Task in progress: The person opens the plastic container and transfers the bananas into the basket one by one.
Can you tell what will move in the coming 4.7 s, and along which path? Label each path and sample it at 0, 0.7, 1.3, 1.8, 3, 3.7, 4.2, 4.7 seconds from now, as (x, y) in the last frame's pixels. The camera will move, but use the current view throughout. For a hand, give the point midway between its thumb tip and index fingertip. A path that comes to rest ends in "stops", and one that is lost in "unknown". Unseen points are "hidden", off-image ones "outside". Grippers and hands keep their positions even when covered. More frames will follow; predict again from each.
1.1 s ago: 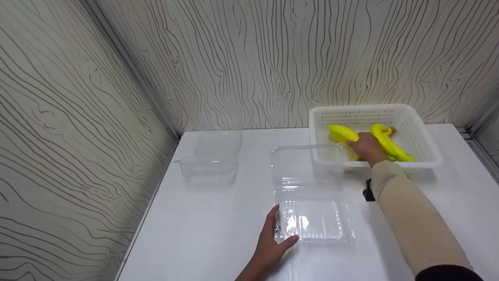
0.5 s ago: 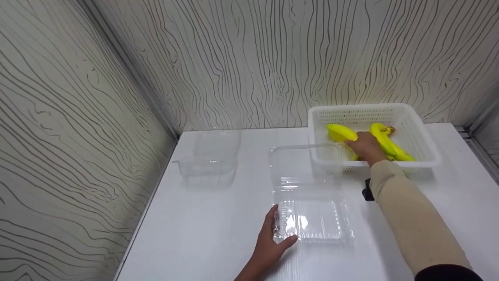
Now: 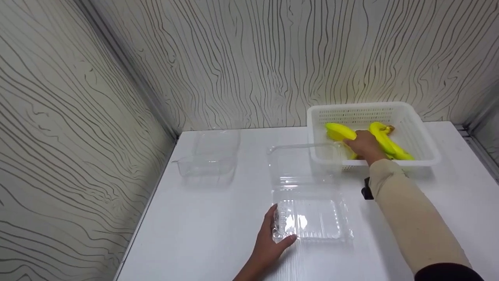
clear plastic clamshell container: (308, 196) (308, 196) (308, 196) (308, 196) (308, 195) (304, 195) (293, 192) (281, 181)
left hand: (292, 225) (291, 224) (292, 223) (292, 223) (292, 225) (289, 224) (280, 222) (268, 214)
right hand: (355, 146) (353, 147) (359, 137) (363, 151) (344, 226) (340, 224) (330, 220) (317, 210)

